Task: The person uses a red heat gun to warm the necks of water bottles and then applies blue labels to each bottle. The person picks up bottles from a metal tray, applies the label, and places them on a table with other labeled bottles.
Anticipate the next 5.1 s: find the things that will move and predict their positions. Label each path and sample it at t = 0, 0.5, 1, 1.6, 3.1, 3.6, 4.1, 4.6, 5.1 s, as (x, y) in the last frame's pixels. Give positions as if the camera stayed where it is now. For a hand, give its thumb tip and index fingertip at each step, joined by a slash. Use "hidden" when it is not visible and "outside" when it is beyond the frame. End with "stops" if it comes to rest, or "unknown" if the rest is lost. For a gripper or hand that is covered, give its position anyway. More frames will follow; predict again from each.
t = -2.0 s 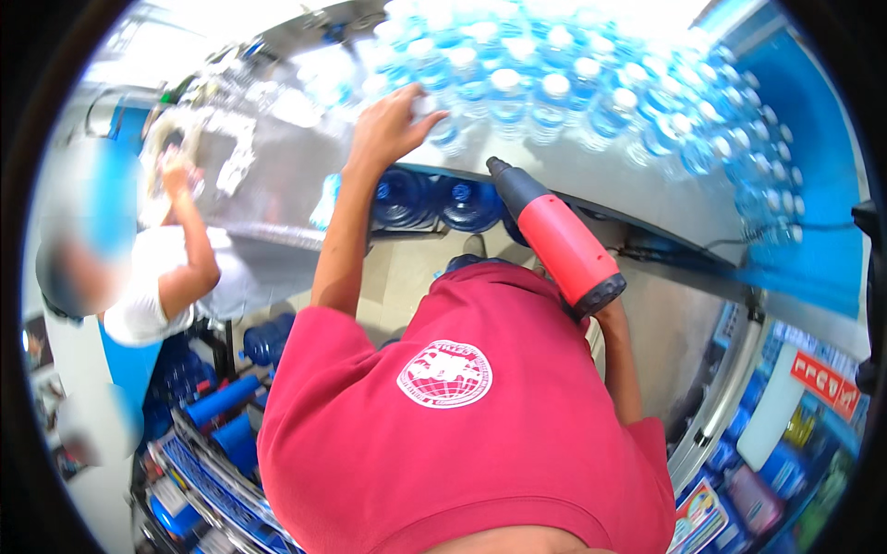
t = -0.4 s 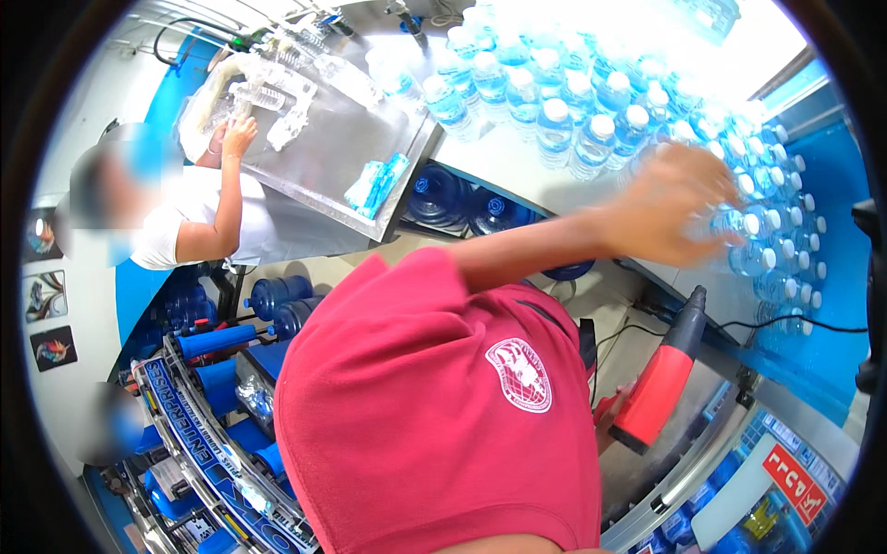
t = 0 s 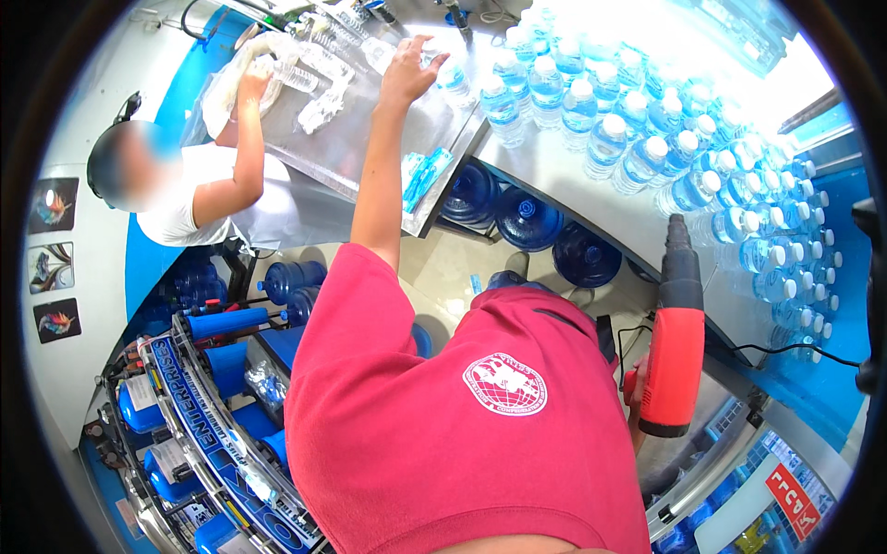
red heat gun: (675, 339) (643, 330) (614, 296) (610, 264) (593, 268) (645, 355) (670, 425) (666, 448) (681, 439)
water bottle with blue label: (449, 75) (447, 130) (546, 137) (550, 135) (529, 129) (563, 163) (746, 317) (777, 342) (754, 310)
left hand: (448, 55)/(428, 42) (453, 98)/(422, 96) (561, 123)/(527, 115) (558, 123)/(558, 98) (544, 131)/(518, 100) (569, 162)/(571, 136) (738, 332)/(752, 313) (772, 349)/(780, 334) (750, 327)/(759, 311)
right hand: (653, 363)/(663, 357) (631, 362)/(643, 351) (600, 326)/(612, 308) (592, 301)/(600, 281) (581, 309)/(589, 286) (612, 372)/(625, 361) (644, 416)/(642, 412) (646, 437)/(648, 430) (657, 431)/(664, 422)

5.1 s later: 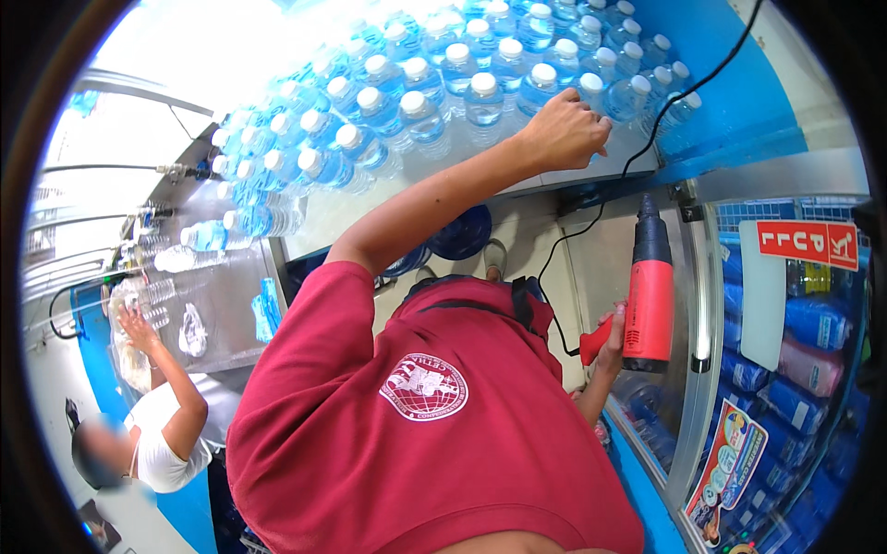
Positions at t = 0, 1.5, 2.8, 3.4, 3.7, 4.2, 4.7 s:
red heat gun: (649, 294) (614, 249) (610, 253) (564, 247) (525, 242) (516, 255) (434, 256)
water bottle with blue label: (588, 136) (522, 115) (495, 117) hidden hidden hidden hidden
water bottle with blue label: (211, 237) (211, 237) (211, 237) (211, 237) (220, 242) (266, 264) (294, 203)
left hand: (601, 152)/(594, 130) (509, 122)/(515, 78) (511, 97)/(501, 78) (206, 221)/(185, 225) (209, 226)/(196, 231) (262, 252)/(244, 246) (306, 188)/(284, 189)
right hand: (619, 310)/(621, 296) (588, 272)/(583, 269) (582, 278)/(580, 267) (560, 278)/(557, 259) (536, 279)/(531, 261) (526, 281)/(521, 265) (449, 276)/(440, 252)

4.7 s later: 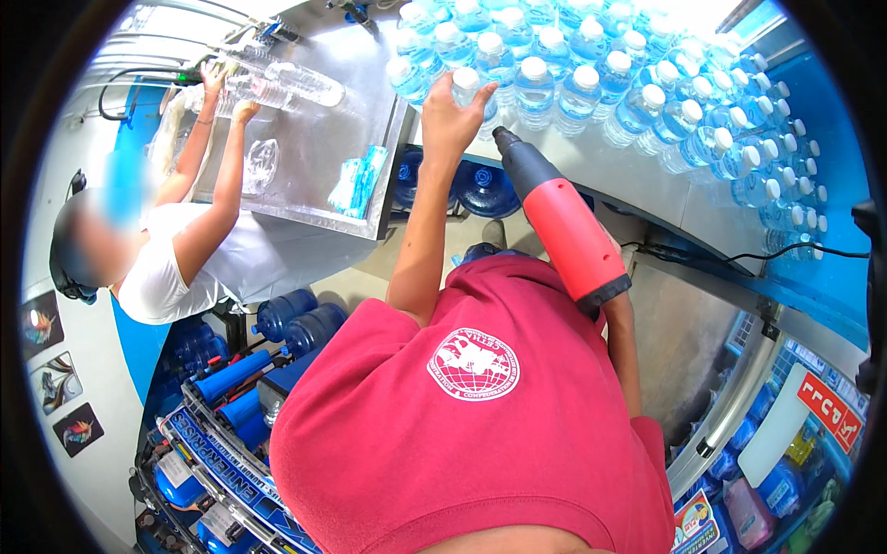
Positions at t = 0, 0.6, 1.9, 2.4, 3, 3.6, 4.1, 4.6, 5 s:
red heat gun: (568, 226) (573, 236) (572, 223) (569, 212) (554, 214) (556, 211) (617, 255) (635, 276) (640, 281)
water bottle with blue label: (474, 94) (476, 105) (480, 104) (479, 102) (464, 103) (460, 89) (456, 82) (487, 97) (487, 97)
left hand: (494, 89)/(463, 75) (474, 91)/(465, 71) (475, 93)/(478, 69) (481, 95)/(477, 69) (478, 91)/(448, 69) (467, 82)/(438, 63) (460, 86)/(437, 58) (535, 36)/(523, 6) (615, 29)/(611, 9)
right hand: (573, 252)/(574, 225) (581, 252)/(582, 239) (569, 268)/(574, 239) (565, 258)/(567, 233) (552, 253)/(554, 228) (550, 252)/(550, 224) (634, 279)/(641, 258) (642, 303)/(653, 287) (642, 309)/(657, 293)

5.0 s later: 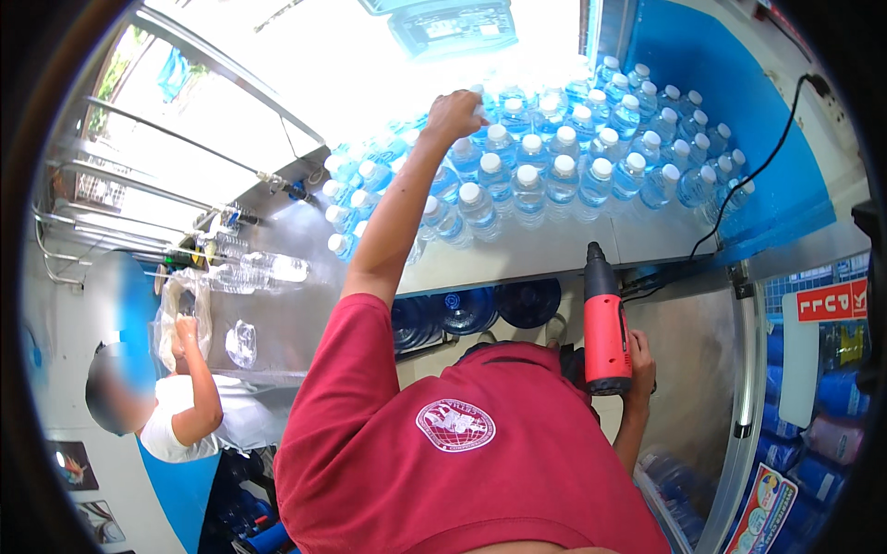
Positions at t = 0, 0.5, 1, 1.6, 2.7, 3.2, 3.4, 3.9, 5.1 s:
red heat gun: (604, 328) (612, 331) (605, 329) (575, 319) (546, 320) (547, 321) (552, 320) (562, 317) (667, 253)
water bottle with blue label: (412, 249) (412, 249) (412, 249) (382, 238) (388, 235) stops
left hand: (488, 124)/(478, 107) (498, 122)/(494, 99) (410, 170)/(392, 150) (384, 234)/(365, 216) (372, 254)/(334, 243) (398, 225)/(369, 206) (388, 224)/(368, 212) (349, 274)/(334, 265) (329, 336)/(325, 337)
right hand: (619, 351)/(624, 330) (624, 355)/(630, 335) (615, 354)/(623, 330) (593, 337)/(592, 317) (564, 334)/(558, 314) (562, 338)/(558, 319) (565, 339)/(563, 320) (578, 333)/(577, 312) (645, 271)/(667, 270)

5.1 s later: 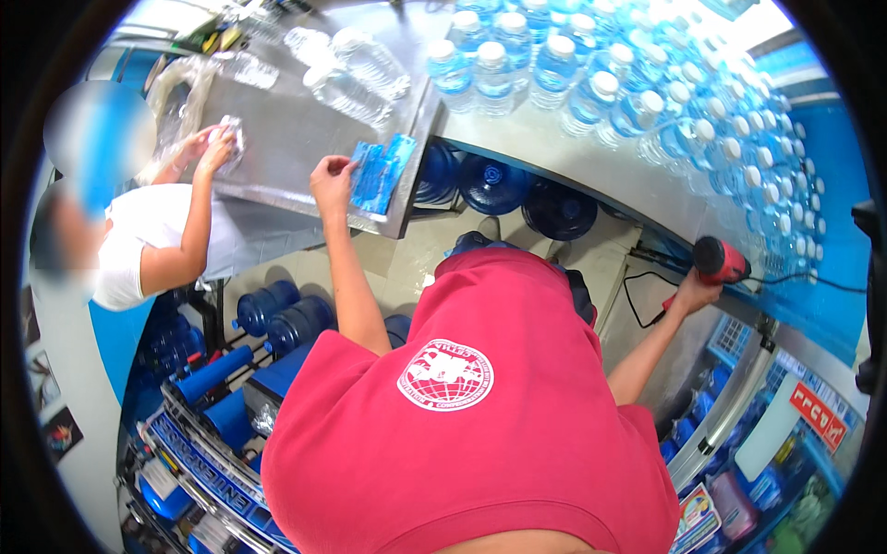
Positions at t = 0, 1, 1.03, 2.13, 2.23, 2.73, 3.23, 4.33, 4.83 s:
red heat gun: (721, 262) (724, 258) (724, 257) (725, 272) (725, 274) (724, 268) (725, 265) (713, 276) (717, 302)
clear water bottle with white cap: (346, 94) (346, 94) (346, 94) (346, 94) (346, 94) (346, 94) (346, 94) (345, 94) (360, 115)
blue plastic label sleeve: (363, 163) (344, 158) (345, 158) (306, 73) (301, 70) (320, 85) (317, 66) (342, 92) (356, 115)
left hand: (352, 161)/(346, 162) (331, 158)/(328, 156) (330, 156)/(328, 155) (312, 81)/(301, 78) (308, 72)/(296, 72) (342, 87)/(309, 76) (321, 80)/(301, 72) (364, 96)/(322, 74) (384, 118)/(356, 95)
right hand: (695, 261)/(712, 274) (686, 271)/(694, 266) (685, 270)/(693, 264) (687, 276)/(700, 273) (688, 278)/(698, 275) (688, 272)/(691, 270) (688, 268)/(696, 266) (681, 277)/(681, 274) (682, 293)/(683, 293)

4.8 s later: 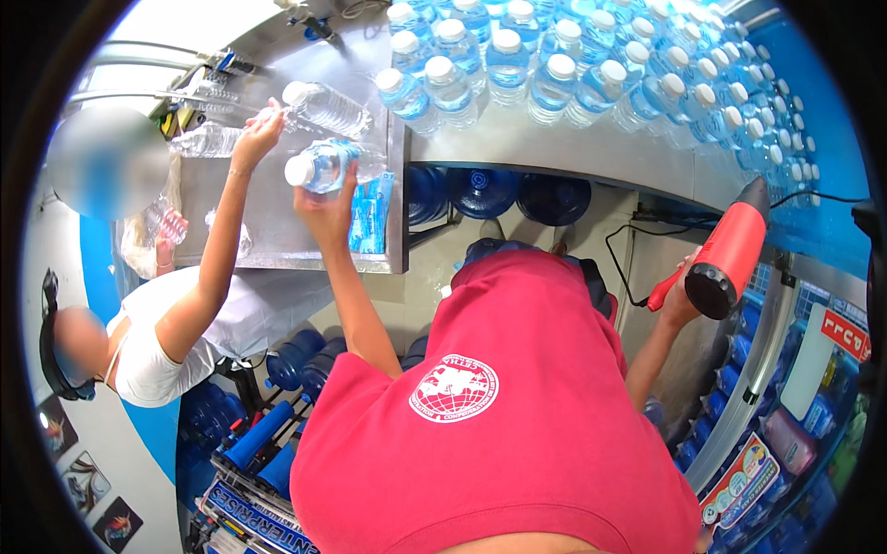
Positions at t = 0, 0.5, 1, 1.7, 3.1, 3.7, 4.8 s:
red heat gun: (729, 253) (735, 286) (683, 290) (635, 196) (621, 211) (646, 228) (674, 216)
clear water bottle with white cap: (330, 165) (481, 117) (468, 115) (480, 120) (471, 107) (462, 97) (400, 93)
blue plastic label sleeve: (326, 166) (474, 119) (456, 117) (466, 122) (467, 111) (458, 99) (400, 93)
left hand: (354, 162)/(320, 146) (517, 133)/(484, 99) (501, 143)/(478, 100) (499, 122)/(503, 77) (517, 108)/(487, 80) (496, 95)/(478, 67) (349, 218)/(328, 212)
right hand: (693, 253)/(693, 253) (702, 297)/(704, 278) (648, 317)/(654, 305) (625, 231)/(620, 234) (609, 249)/(607, 245) (632, 261)/(629, 256) (659, 245)/(651, 242)

